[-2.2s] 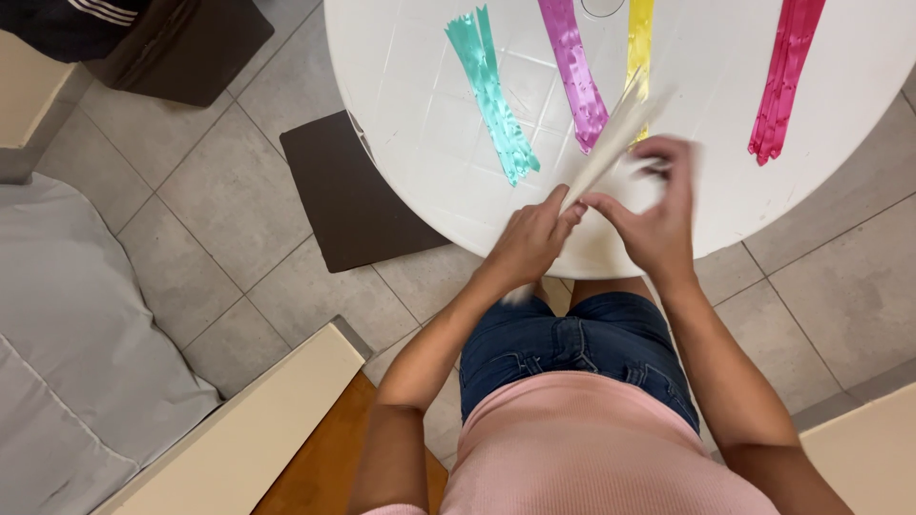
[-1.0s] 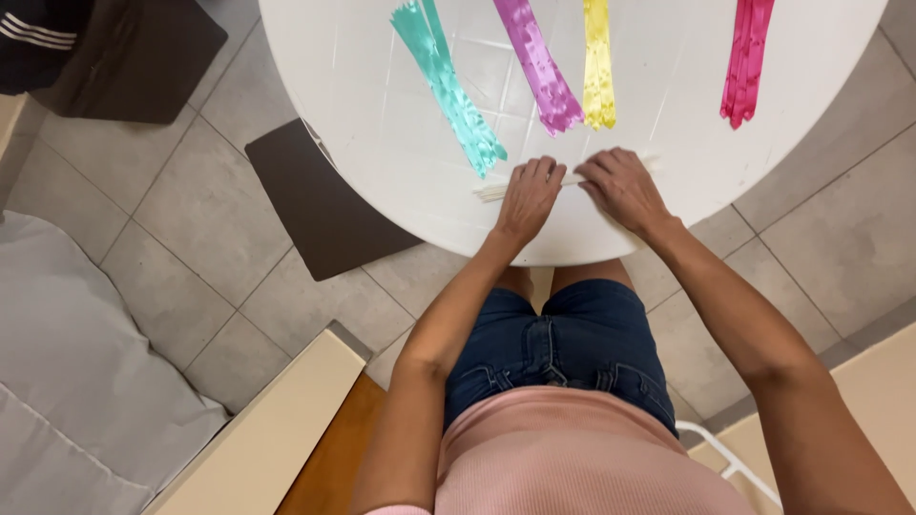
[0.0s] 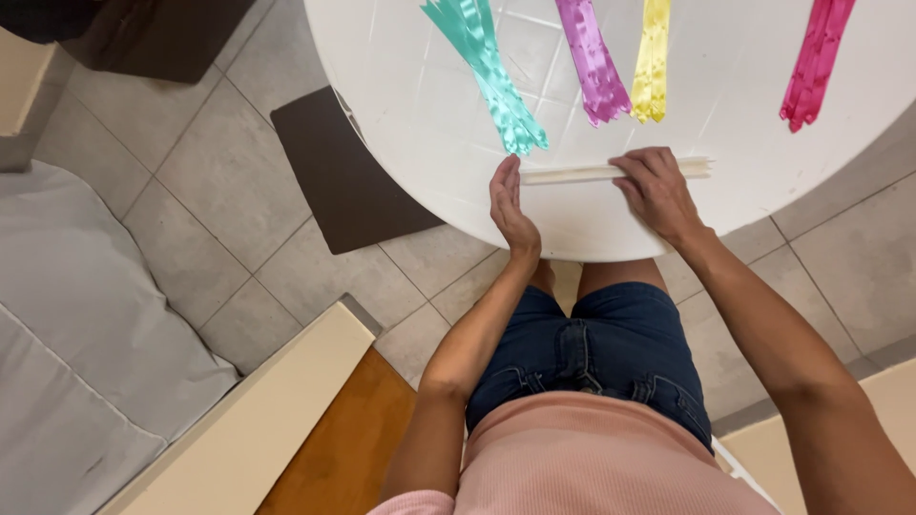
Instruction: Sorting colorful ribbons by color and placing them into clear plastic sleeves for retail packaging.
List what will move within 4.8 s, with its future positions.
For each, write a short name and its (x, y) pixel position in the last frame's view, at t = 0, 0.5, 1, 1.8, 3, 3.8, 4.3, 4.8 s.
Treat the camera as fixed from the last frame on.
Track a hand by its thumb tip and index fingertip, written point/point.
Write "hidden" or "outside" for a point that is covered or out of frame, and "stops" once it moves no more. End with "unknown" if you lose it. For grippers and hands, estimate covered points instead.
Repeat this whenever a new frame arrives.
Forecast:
white ribbon bundle: (613, 172) (619, 178) (632, 176) (632, 181) outside outside (769, 202) (745, 186)
clear plastic sleeve with dark printed card: hidden hidden hidden hidden outside (471, 2) (614, 114) (573, 167)
left hand: (495, 188)/(507, 158) (597, 187)/(606, 170) (602, 185)/(609, 169) (603, 186)/(609, 172) outside (316, 3)/outside (502, 25)/(517, 13) (428, 74)/(433, 93)
right hand: (615, 180)/(611, 163) (617, 182)/(612, 170) (695, 199)/(757, 147) (652, 205)/(672, 163) (617, 1)/(607, 15) (717, 46)/(716, 49) (736, 240)/(728, 234) (714, 230)/(719, 234)

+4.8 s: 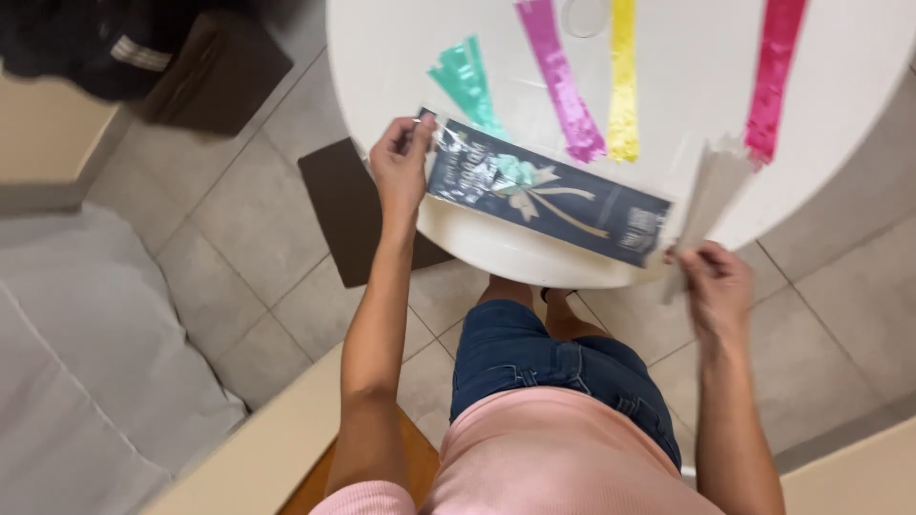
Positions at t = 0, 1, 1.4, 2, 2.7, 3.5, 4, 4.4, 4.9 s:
white ribbon bundle: (704, 212) (581, 270) (561, 258) (562, 250) (542, 240) (441, 212) (436, 189) (405, 180) (372, 170)
clear plastic sleeve with dark printed card: (547, 192) (463, 162) (462, 161) (449, 167) (456, 176) (408, 163) (434, 147) (410, 149) (378, 139)
left hand: (427, 118)/(432, 133) (511, 221)/(506, 217) (508, 224)/(502, 225) (496, 224)/(493, 224) (501, 232)/(497, 234) (443, 206)/(459, 193) (477, 187)/(484, 171) (463, 192)/(469, 179) (428, 182)/(434, 168)
right hand: (681, 250)/(687, 255) (588, 287)/(593, 278) (570, 276)/(576, 267) (578, 271)/(585, 263) (557, 260)/(561, 251) (473, 270)/(482, 233) (522, 265)/(539, 249) (487, 261)/(506, 247) (423, 251)/(425, 220)

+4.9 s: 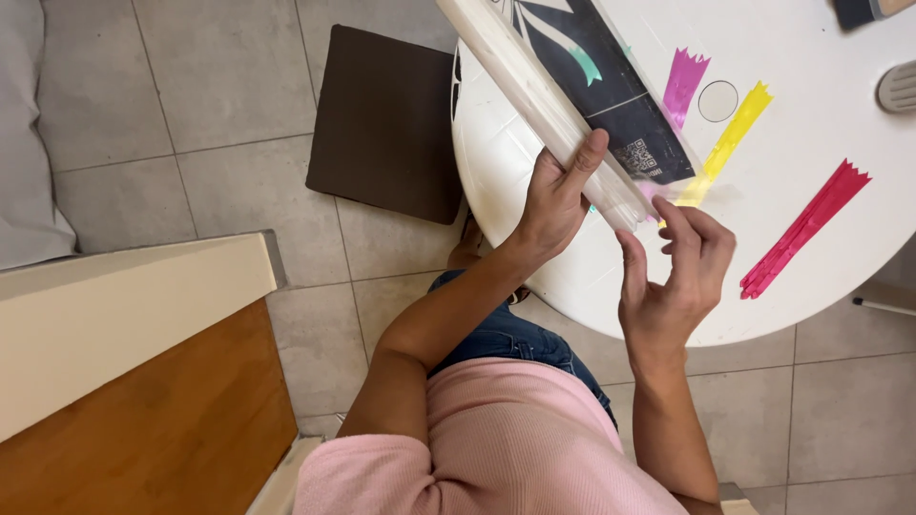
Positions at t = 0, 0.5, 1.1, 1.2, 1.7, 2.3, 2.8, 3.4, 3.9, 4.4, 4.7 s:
white ribbon bundle: (541, 103) (550, 57) (495, 14) (511, 15) (593, 0) outside (599, 37) (653, 36) (652, 73) (651, 88) (639, 88)
clear plastic sleeve with dark printed card: (575, 79) (590, 44) (524, 16) (537, 22) outside outside (631, 32) (699, 27) (713, 68) (711, 78) (697, 78)
left hand: (591, 152)/(603, 143) (606, 133)/(612, 135) (544, 82)/(537, 76) (554, 93)/(550, 81) (588, 33)/(633, 12) (598, 20)/(608, 14) (601, 9)/(621, 6) outside (622, 31)/(680, 21) (682, 80)/(698, 42) (677, 87)/(675, 84)
right hand: (624, 221)/(663, 196) (595, 158)/(604, 146) (606, 104)/(643, 77) (593, 70)/(631, 37) (658, 12)/(666, 24) (633, 40)/(636, 41) (695, 44)/(743, 16) (758, 184)/(774, 152) (761, 188)/(775, 196) (713, 222)/(728, 226) (721, 215)/(752, 200)

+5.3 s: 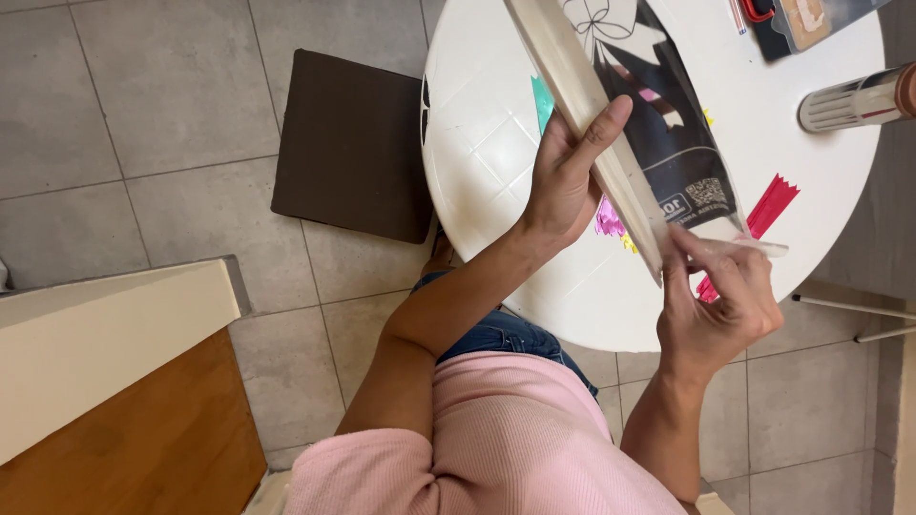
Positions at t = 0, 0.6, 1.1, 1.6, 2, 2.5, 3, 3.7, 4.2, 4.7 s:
white ribbon bundle: (587, 114) (580, 113) (582, 114) (600, 114) (607, 115) (601, 115) (596, 105) (573, 120) (538, 96) (463, 61)
clear plastic sleeve with dark printed card: (638, 103) (631, 101) (630, 106) (646, 103) (654, 109) (650, 104) (642, 96) (627, 117) (571, 105) (475, 75)
left hand: (623, 109)/(621, 85) (608, 111)/(600, 97) (599, 97)/(605, 87) (613, 107)/(621, 79) (646, 124)/(630, 109) (642, 118)/(632, 106) (626, 112)/(630, 87) (600, 98)/(624, 83) (563, 92)/(569, 75) (482, 94)/(457, 76)
right hand: (675, 228)/(681, 229) (652, 224)/(670, 209) (665, 248)/(647, 211) (669, 224)/(679, 219) (663, 234)/(667, 221) (661, 224)/(657, 203) (605, 282)/(650, 199) (631, 257)/(647, 273) (586, 247)/(641, 224) (574, 180)/(589, 176)

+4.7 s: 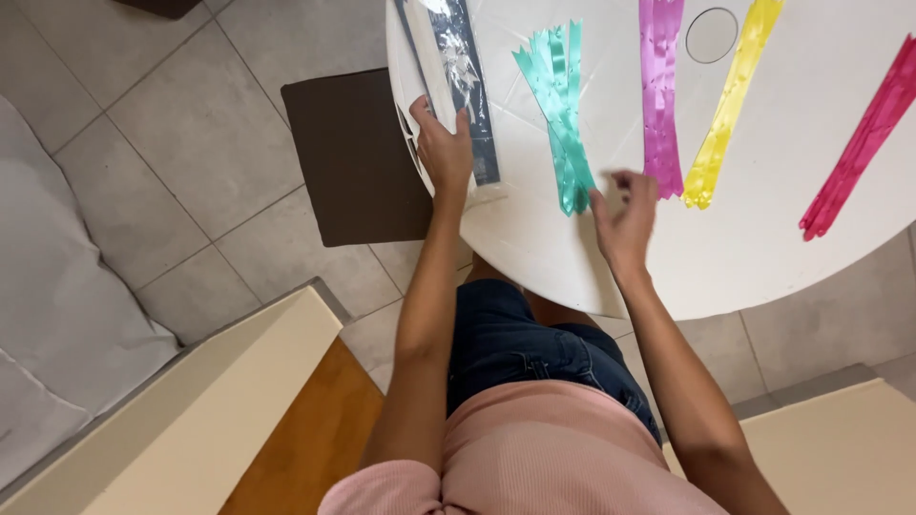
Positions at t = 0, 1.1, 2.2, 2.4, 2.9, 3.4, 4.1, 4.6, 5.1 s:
white ribbon bundle: (431, 69) (445, 108) stops
clear plastic sleeve with dark printed card: (451, 74) (464, 112) stops
teal ribbon bundle: (561, 117) (602, 255) (725, 266) (698, 253) (659, 263) (656, 259) (664, 244) (667, 252) (680, 258)
left hand: (461, 109)/(427, 100) (593, 242)/(616, 222) (708, 290)/(727, 244) (690, 279)/(648, 219) (670, 234)/(659, 245) (649, 203)/(641, 229) (563, 205)/(570, 193) (543, 201)/(562, 194) (564, 207)/(586, 206)
right hand: (592, 188)/(611, 174) (596, 254)/(594, 241) (691, 248)/(671, 236) (662, 265)/(667, 256) (636, 296)/(651, 275) (642, 288)/(636, 275) (665, 252)/(676, 231) (668, 251)/(670, 245) (666, 252)/(669, 245)

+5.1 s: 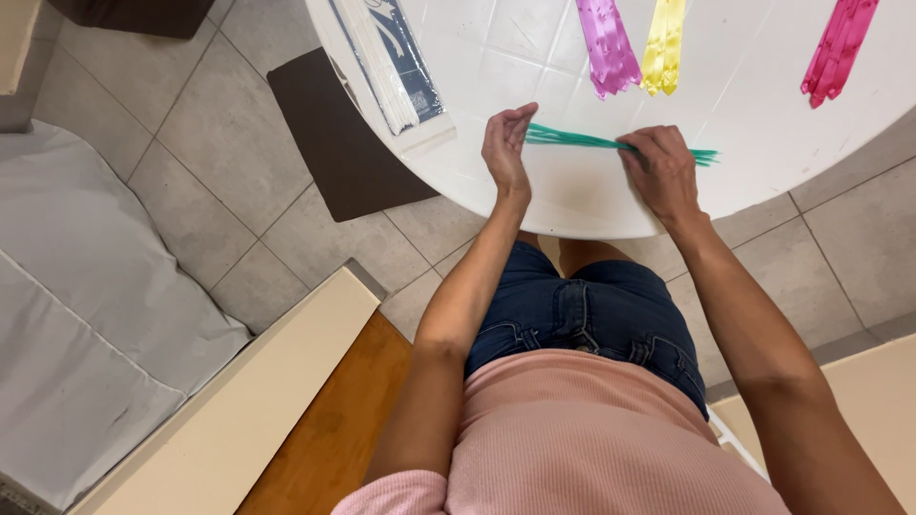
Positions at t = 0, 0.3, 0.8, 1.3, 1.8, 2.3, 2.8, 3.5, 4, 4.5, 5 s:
white ribbon bundle: (375, 56) (375, 56) (375, 56) (375, 56) (375, 56) (375, 56) (375, 56) (375, 56) (375, 56) (355, 61) (375, 53)
clear plastic sleeve with dark printed card: (391, 54) (391, 54) (391, 54) (391, 54) (391, 54) (391, 54) (369, 29) (350, 37) (343, 52) (353, 53) (369, 52)
teal ribbon bundle: (615, 145) (612, 147) (615, 148) (612, 148) (602, 163) (542, 174) (493, 158) (452, 154) (424, 135) (414, 138) (415, 126)
left hand: (495, 118)/(518, 112) (589, 150)/(604, 130) (585, 146)/(597, 138) (587, 143)/(598, 137) (580, 159)/(588, 153) (504, 179)/(492, 161) (404, 117)/(396, 110) (392, 116)/(388, 120) (390, 136)/(386, 135) (378, 89)/(359, 104) (381, 78)/(398, 92)
right hand: (622, 149)/(620, 139) (617, 148)/(614, 142) (654, 177)/(738, 143) (656, 175)/(723, 138) (601, 187)/(615, 144) (552, 176)/(546, 169) (500, 166)/(493, 159) (447, 162)/(447, 158) (415, 141)/(418, 144) (408, 144)/(411, 143) (410, 136)/(410, 137)

